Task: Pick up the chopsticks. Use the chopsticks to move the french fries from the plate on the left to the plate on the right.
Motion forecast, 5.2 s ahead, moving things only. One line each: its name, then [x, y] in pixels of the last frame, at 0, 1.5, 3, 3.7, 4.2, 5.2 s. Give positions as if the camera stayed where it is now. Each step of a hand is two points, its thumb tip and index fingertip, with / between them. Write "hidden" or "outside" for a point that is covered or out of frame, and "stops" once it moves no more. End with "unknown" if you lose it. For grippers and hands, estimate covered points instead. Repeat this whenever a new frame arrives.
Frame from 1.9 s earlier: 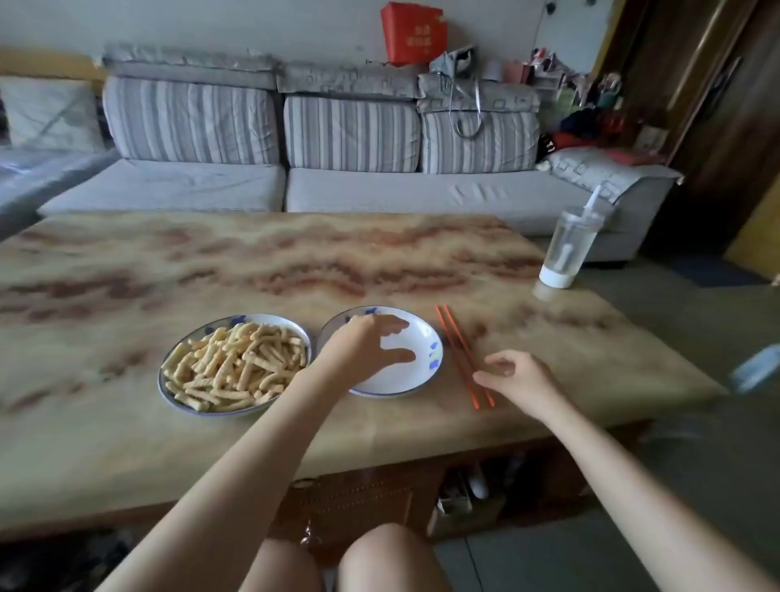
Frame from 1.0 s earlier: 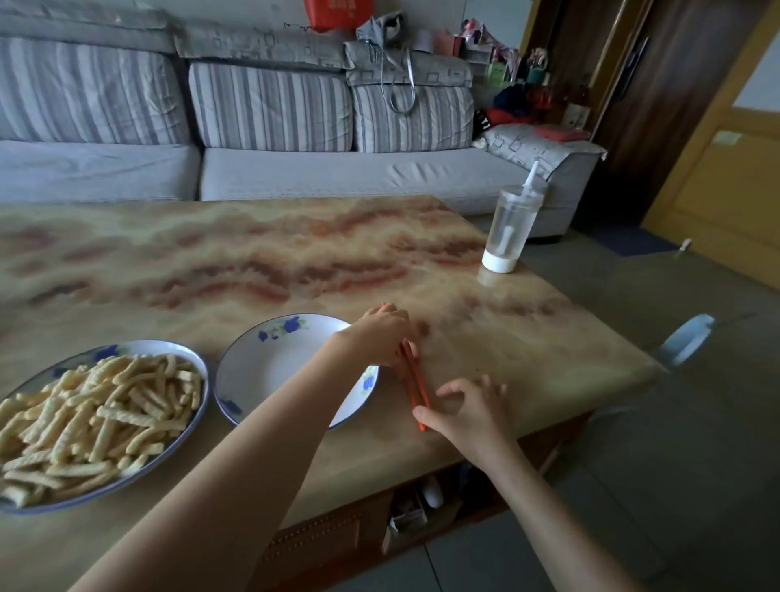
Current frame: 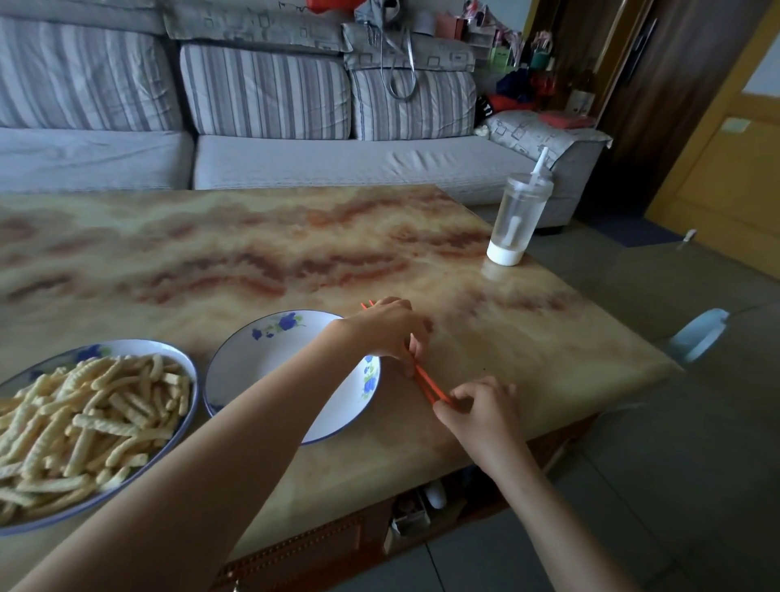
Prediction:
pair of orange chopsticks: [414, 365] [256, 358] [276, 327] [248, 338] [251, 348] [371, 336]
left hand: [417, 372]/[423, 358] [265, 354]/[276, 359] outside outside outside outside
right hand: [435, 397]/[441, 406] [262, 261]/[276, 325] [300, 274]/[276, 315] [276, 285]/[243, 330] [275, 293]/[247, 341] [392, 308]/[367, 335]

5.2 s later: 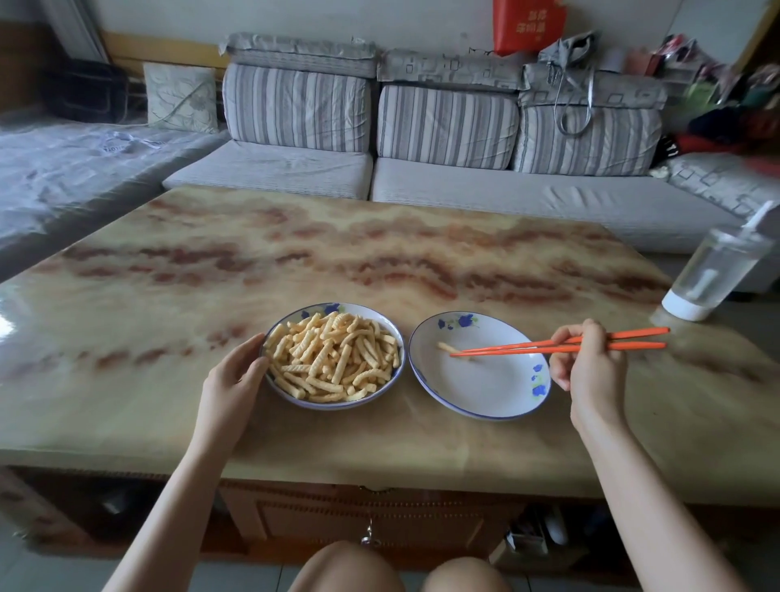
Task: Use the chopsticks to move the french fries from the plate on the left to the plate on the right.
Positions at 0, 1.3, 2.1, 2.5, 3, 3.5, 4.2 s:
pair of orange chopsticks: [559, 347] [473, 341] [587, 348] [578, 339] [482, 341] [481, 346] [603, 345]
french fry: [452, 352] hidden [477, 350] stops
french fry: hidden [367, 354] [475, 342] [481, 347] stops
french fry: hidden hidden hidden hidden [364, 379] [365, 379] [483, 339]
right hand: [585, 327]/[559, 344] [494, 304]/[465, 340] [612, 323]/[580, 349] [599, 313]/[565, 338] [505, 300]/[473, 338] [504, 306]/[474, 344] [636, 324]/[597, 345]

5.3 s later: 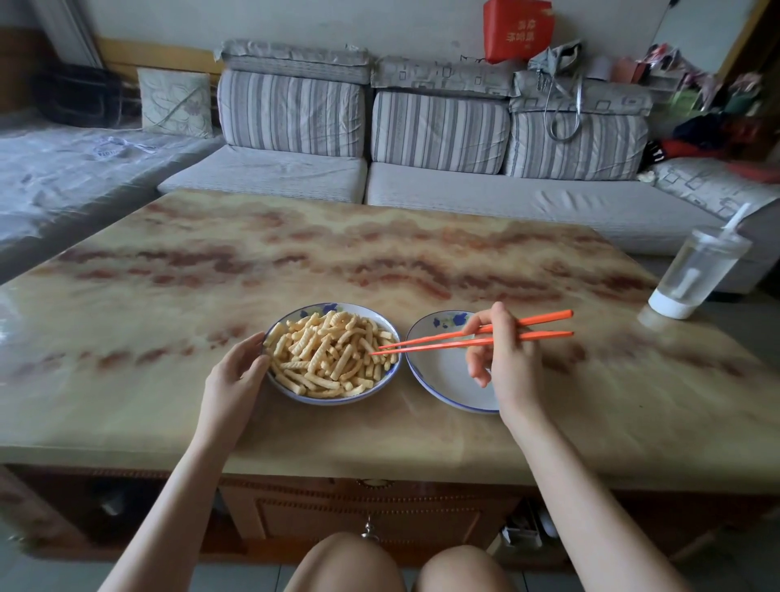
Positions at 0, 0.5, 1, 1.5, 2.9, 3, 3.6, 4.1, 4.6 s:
pair of orange chopsticks: [473, 338] [505, 329] [560, 335] [526, 323] [582, 340] [586, 346] [543, 325] [462, 331] [498, 329]
french fry: [369, 349] [394, 327] [463, 334] [462, 335] hidden hidden hidden hidden hidden
french fry: hidden hidden hidden hidden [467, 334] [479, 337] [486, 342] hidden hidden
french fry: hidden hidden hidden hidden hidden hidden hidden [368, 334] [388, 324]
right hand: [497, 305]/[466, 335] [533, 302]/[503, 327] [582, 313]/[549, 335] [557, 298]/[523, 321] [609, 317]/[573, 341] [613, 325]/[577, 347] [571, 301]/[536, 325] [485, 302]/[454, 332] [526, 304]/[496, 328]

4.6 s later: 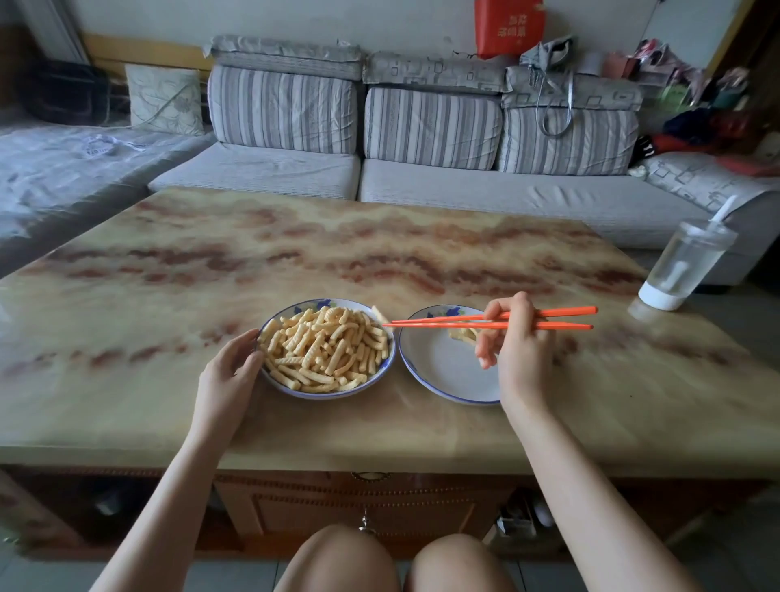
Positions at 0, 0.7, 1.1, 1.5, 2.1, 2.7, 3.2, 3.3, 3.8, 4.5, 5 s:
pair of orange chopsticks: [490, 321] [558, 335] [504, 320] [462, 320] [469, 323] [458, 318] [445, 323] [444, 325] [506, 315] [540, 330] [454, 327]
french fry: [381, 319] [461, 326] [461, 326] hidden hidden hidden hidden hidden hidden hidden hidden
french fry: hidden hidden hidden hidden hidden hidden [364, 347] [366, 349] [402, 318] [449, 337] [449, 337]
right hand: [518, 297]/[488, 320] [579, 311]/[545, 336] [531, 292]/[500, 318] [484, 291]/[456, 320] [490, 292]/[462, 323] [477, 288]/[451, 321] [453, 288]/[433, 328] [453, 291]/[431, 331] [531, 285]/[501, 316] [560, 306]/[529, 330] [479, 295]/[448, 324]

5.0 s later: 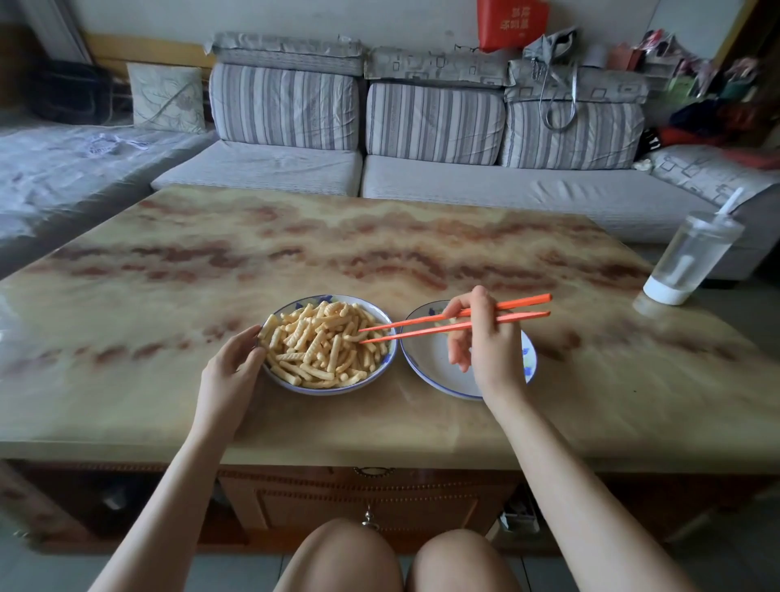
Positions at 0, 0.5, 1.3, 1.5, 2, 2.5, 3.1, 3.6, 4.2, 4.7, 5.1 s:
pair of orange chopsticks: [455, 322] [489, 313] [513, 315] [471, 321] [448, 328] [511, 315] [538, 321] [457, 320] [486, 315] [547, 327] [523, 319]
french fry: [356, 337] [376, 315] hidden hidden hidden hidden hidden hidden hidden hidden hidden
french fry: hidden hidden hidden hidden hidden [410, 319] [435, 343] stops
french fry: hidden hidden hidden hidden hidden hidden hidden [370, 333] [380, 330] [444, 331] [446, 345]
right hand: [479, 290]/[448, 319] [516, 282]/[485, 313] [540, 288]/[506, 313] [493, 286]/[462, 319] [458, 293]/[437, 330] [534, 287]/[504, 316] [563, 296]/[530, 321] [472, 286]/[446, 320] [513, 284]/[483, 315] [569, 300]/[538, 326] [544, 290]/[513, 319]

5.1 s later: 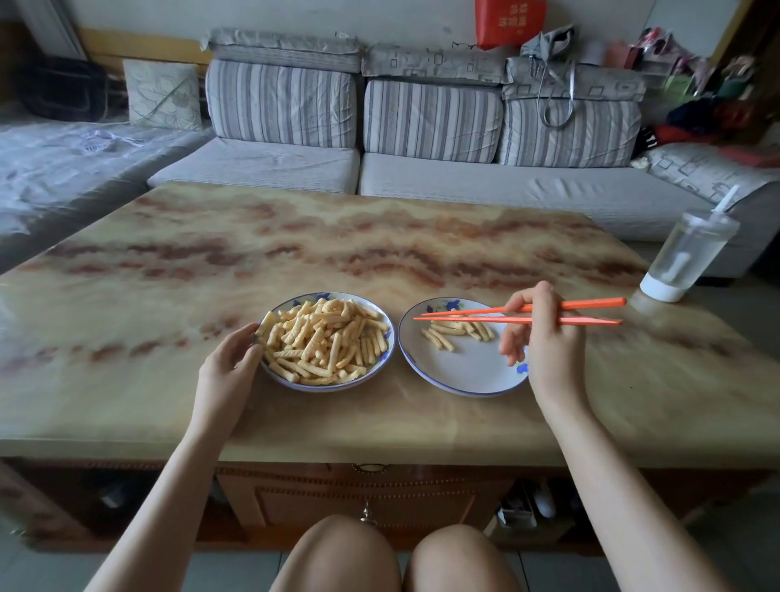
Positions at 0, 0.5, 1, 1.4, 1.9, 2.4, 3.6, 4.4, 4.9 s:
pair of orange chopsticks: [520, 315] [459, 322] [461, 320] [469, 321] [466, 322] [449, 319] [479, 307] [521, 304] [541, 309]
french fry: hidden hidden hidden hidden hidden [366, 336] [440, 324] stops
french fry: hidden hidden hidden hidden hidden hidden hidden [424, 308] [456, 318]
right hand: [542, 287]/[511, 315] [467, 288]/[444, 326] [476, 285]/[450, 324] [484, 286]/[456, 323] [480, 287]/[453, 324] [460, 283]/[437, 323] [498, 276]/[467, 306] [543, 273]/[512, 306] [565, 284]/[530, 310]

